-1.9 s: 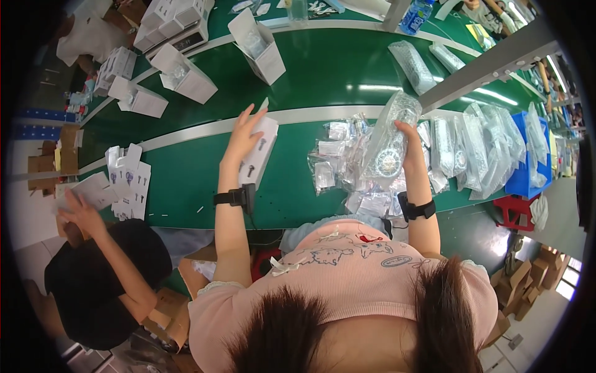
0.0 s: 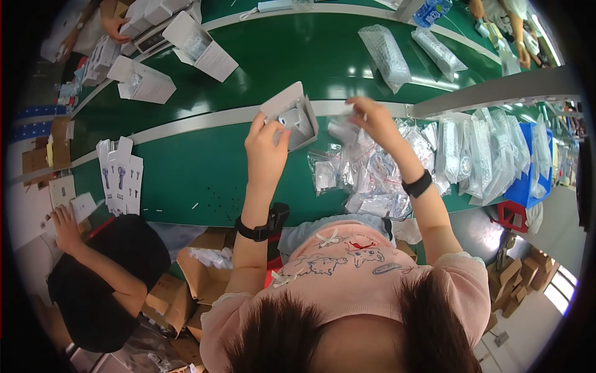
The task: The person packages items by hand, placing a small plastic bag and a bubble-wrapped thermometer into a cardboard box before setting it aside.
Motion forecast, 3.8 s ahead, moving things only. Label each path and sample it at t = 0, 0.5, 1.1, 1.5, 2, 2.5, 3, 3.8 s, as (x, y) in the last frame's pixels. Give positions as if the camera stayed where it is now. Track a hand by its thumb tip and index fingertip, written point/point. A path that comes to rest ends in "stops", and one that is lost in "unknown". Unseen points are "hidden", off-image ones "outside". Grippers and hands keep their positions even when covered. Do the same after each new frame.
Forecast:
white cardboard box: (291, 118) (295, 116) (315, 19) (294, 13) stops
white cardboard box: hidden hidden (105, 167) (271, 155) (292, 157) (265, 161) (299, 148) (290, 138)
bubble-wrapped thermometer: (293, 119) (298, 115) (317, 20) hidden hidden hidden hidden hidden
bubble-wrapped thermometer: (385, 56) (385, 56) (385, 56) (385, 56) (343, 51) (377, 103) (341, 116) (292, 148)
small plastic accessory bag: (345, 129) (302, 119) hidden hidden hidden hidden hidden hidden
small plastic accessory bag: hidden hidden hidden hidden hidden hidden (383, 138) (361, 122)
left hand: (290, 133)/(279, 128) (283, 117)/(276, 115) (302, 106)/(296, 96) (304, 146)/(296, 132) (306, 158)/(290, 119) (286, 148)/(274, 122) (307, 161)/(291, 141) (294, 149)/(284, 135)
right hand: (353, 121)/(350, 111) (314, 139)/(310, 132) (307, 45)/(332, 5) (326, 31)/(341, 4) (341, 43)/(355, 24) (385, 85)/(382, 73) (359, 77)/(373, 68) (368, 119)/(371, 109)

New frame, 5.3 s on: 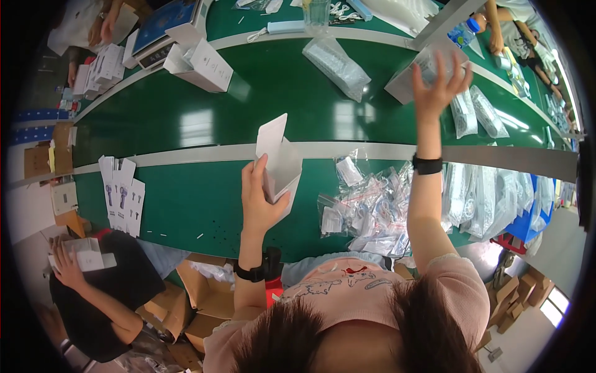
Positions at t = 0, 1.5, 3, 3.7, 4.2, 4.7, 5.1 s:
white cardboard box: (419, 76) (320, 66) (320, 66) (320, 66) (320, 66) (320, 66) hidden
white cardboard box: (279, 166) (313, 181) (317, 199) (358, 39) (251, 55) stops
white cardboard box: hidden (143, 237) (143, 237) (280, 208) (324, 166) (303, 188) (331, 186)
bubble-wrapped thermometer: (336, 67) (323, 166) (317, 176) (353, 32) hidden hidden hidden
bubble-wrapped thermometer: (463, 110) (463, 110) (463, 110) (463, 110) (389, 99) (341, 250) (347, 216)
small plastic accessory bag: hidden hidden (320, 193) (353, 36) hidden hidden hidden
left hand: (288, 193)/(266, 156) (327, 193)/(292, 186) (289, 236)/(265, 203) (300, 211)/(304, 183) (322, 188)/(310, 158) (320, 177)/(281, 168) (331, 192)/(295, 179)
right hand: (409, 61)/(435, 44) (333, 184)/(336, 164) (324, 203)/(341, 154) (353, 57)/(382, 32) (380, 85)/(395, 53) (314, 161)/(323, 134) (422, 175)/(427, 164)

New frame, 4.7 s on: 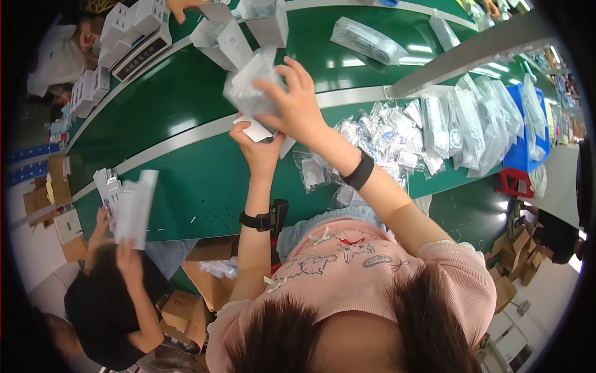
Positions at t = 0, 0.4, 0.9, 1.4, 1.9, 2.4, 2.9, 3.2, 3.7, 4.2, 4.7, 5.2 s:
white cardboard box: (265, 126) (287, 114) (278, 123) (278, 126) (276, 121) outside outside stops
white cardboard box: (135, 210) (135, 210) (135, 210) (135, 210) (135, 210) (249, 176) (225, 172) (217, 170) (275, 127) (280, 118) (272, 130) (268, 129)
bubble-wrapped thermometer: (255, 86) (291, 113) (284, 123) hidden hidden hidden hidden hidden hidden hidden hidden hidden
bubble-wrapped thermometer: (368, 41) (368, 41) (368, 41) (368, 41) (368, 41) (368, 41) (263, 37) (279, 59) (310, 78) (288, 114) (281, 132) hidden
small plastic accessory bag: hidden (402, 111) (380, 100) (281, 133) (290, 127) outside hidden hidden hidden hidden hidden hidden
small plastic accessory bag: hidden hidden hidden (350, 90) (350, 90) (350, 90) (350, 90) (350, 90) (350, 90) (350, 90) (346, 83) (280, 122)
left hand: (287, 127)/(249, 123) (301, 138)/(263, 128) (279, 132)/(271, 122) (267, 126)/(263, 120) (269, 128)/(261, 120) (272, 177)/(249, 150) (250, 182)/(249, 155) (247, 174)/(236, 153) (301, 140)/(278, 123) (299, 145)/(270, 136) (280, 144)/(270, 141) (260, 132)/(251, 128)
right hand: (273, 106)/(271, 75) (396, 116)/(397, 105) (403, 109)/(399, 102) (302, 139)/(296, 134) (297, 145)/(301, 93) (322, 17)/outside (287, 44)/(279, 22) (286, 62)/(278, 35) (337, 61)/(360, 49) (314, 112)/(311, 82) (346, 90)/(350, 73) (297, 152)/(276, 138)

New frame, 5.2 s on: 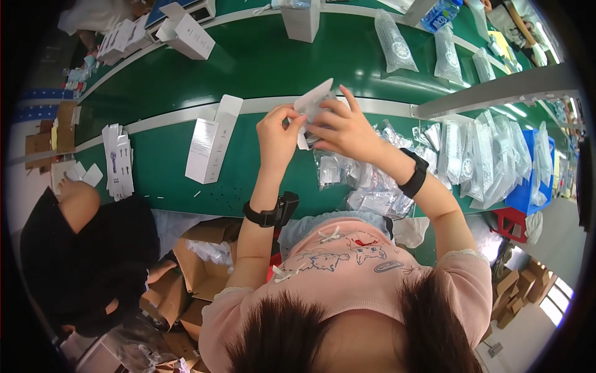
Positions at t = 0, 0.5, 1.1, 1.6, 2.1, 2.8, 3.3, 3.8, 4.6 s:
white cardboard box: (315, 114) (334, 13) (223, 25) stops
white cardboard box: (212, 142) (234, 153) (276, 108) (311, 93) (308, 112) (319, 117) (312, 113) (309, 85) (291, 18)
white cardboard box: hidden hidden hidden hidden hidden hidden (174, 162) (174, 162) (265, 129)
bubble-wrapped thermometer: (394, 42) (394, 42) (369, 45) (360, 72) (311, 116) (316, 116) hidden hidden hidden
small plastic accessory bag: (317, 114) (340, 36) hidden hidden hidden hidden hidden hidden hidden
small plastic accessory bag: hidden hidden hidden hidden hidden (374, 108) (315, 114) (316, 109) (305, 15)
left hand: (296, 118)/(288, 112) (251, 166)/(220, 142) (272, 129)/(247, 105) (320, 128)/(297, 106) (314, 139)/(283, 125) (304, 122)/(296, 119) (295, 117)/(289, 118) (247, 115)/(229, 103) (268, 143)/(250, 115)
right hand: (326, 146)/(312, 127) (337, 55)/(352, 28) (361, 37)/(374, 16) (390, 52)/(392, 45) (366, 119)/(376, 99) (384, 104)/(387, 82) (313, 149)/(308, 134) (318, 124)/(322, 77) (326, 8)/outside

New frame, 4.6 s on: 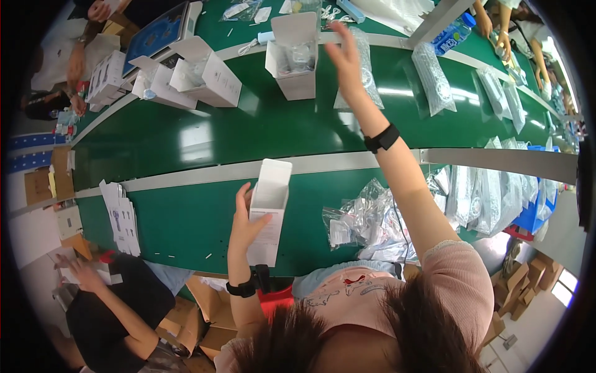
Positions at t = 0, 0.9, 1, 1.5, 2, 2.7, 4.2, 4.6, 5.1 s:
white cardboard box: (268, 213) (336, 221) (327, 206) (347, 232) (338, 238) (319, 222) (197, 83) stops
white cardboard box: hidden hidden hidden hidden hidden (275, 169) (317, 148) (342, 167) (351, 177)
bubble-wrapped thermometer: (361, 70) (388, 164) (374, 186) (338, 197) (333, 208) hidden hidden hidden hidden
bubble-wrapped thermometer: (433, 79) (433, 79) (433, 79) (433, 79) (433, 79) (433, 79) (357, 83) (383, 130) (352, 159)
small plastic accessory bag: hidden hidden hidden (444, 185) (440, 176) (331, 218) hidden hidden hidden
left hand: (273, 216)/(250, 183) (340, 193)/(306, 178) (337, 191)/(301, 182) (344, 215)/(304, 217) (334, 217)/(312, 211) (310, 205)/(303, 204) (319, 182)/(308, 145) (348, 177)/(316, 155) (353, 188)/(318, 177)
right hand: (321, 48)/(343, 22) (407, 141)/(434, 118) (352, 166)/(407, 155) (415, 169)/(419, 152) (440, 180)/(447, 163) (339, 227)/(327, 222) (357, 72)/(360, 35) (400, 123)/(432, 109) (390, 193)/(397, 170)

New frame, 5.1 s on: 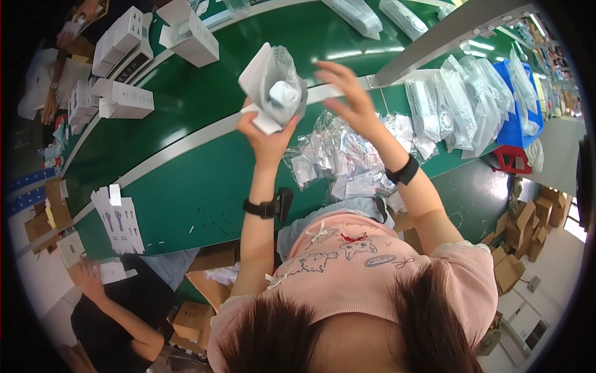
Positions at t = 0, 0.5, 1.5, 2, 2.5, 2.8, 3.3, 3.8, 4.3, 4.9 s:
white cardboard box: (273, 91) (268, 100) (247, 26) (219, 27) stops
white cardboard box: hidden (87, 247) (184, 191) (201, 184) (231, 112) (267, 119) (292, 125) (247, 109) (231, 117) (220, 119)
bubble-wrapped thermometer: (281, 86) (276, 102) (261, 29) (256, 38) hidden hidden hidden hidden hidden hidden
bubble-wrapped thermometer: (354, 15) (354, 15) (354, 15) (313, 26) (346, 67) (319, 65) (304, 77) (254, 114) (248, 114) hidden
small plastic accessory bag: hidden hidden hidden hidden hidden hidden (395, 132) (376, 122) (314, 105) (247, 122)
left hand: (295, 116)/(253, 109) (278, 122)/(263, 109) (183, 181)/(158, 182) (191, 179)/(179, 172) (254, 133)/(214, 95) (303, 133)/(265, 103) (320, 129)/(283, 109) (269, 127)/(237, 117) (242, 123)/(232, 121) (239, 115)/(232, 118)
right hand: (324, 103)/(318, 76) (357, 116)/(355, 104) (257, 45)/(265, 11) (302, 20)/outside (353, 35)/(334, 32) (347, 42)/(369, 38) (302, 83)/(318, 51) (374, 116)/(374, 106) (336, 78)/(324, 69) (263, 142)/(262, 125)

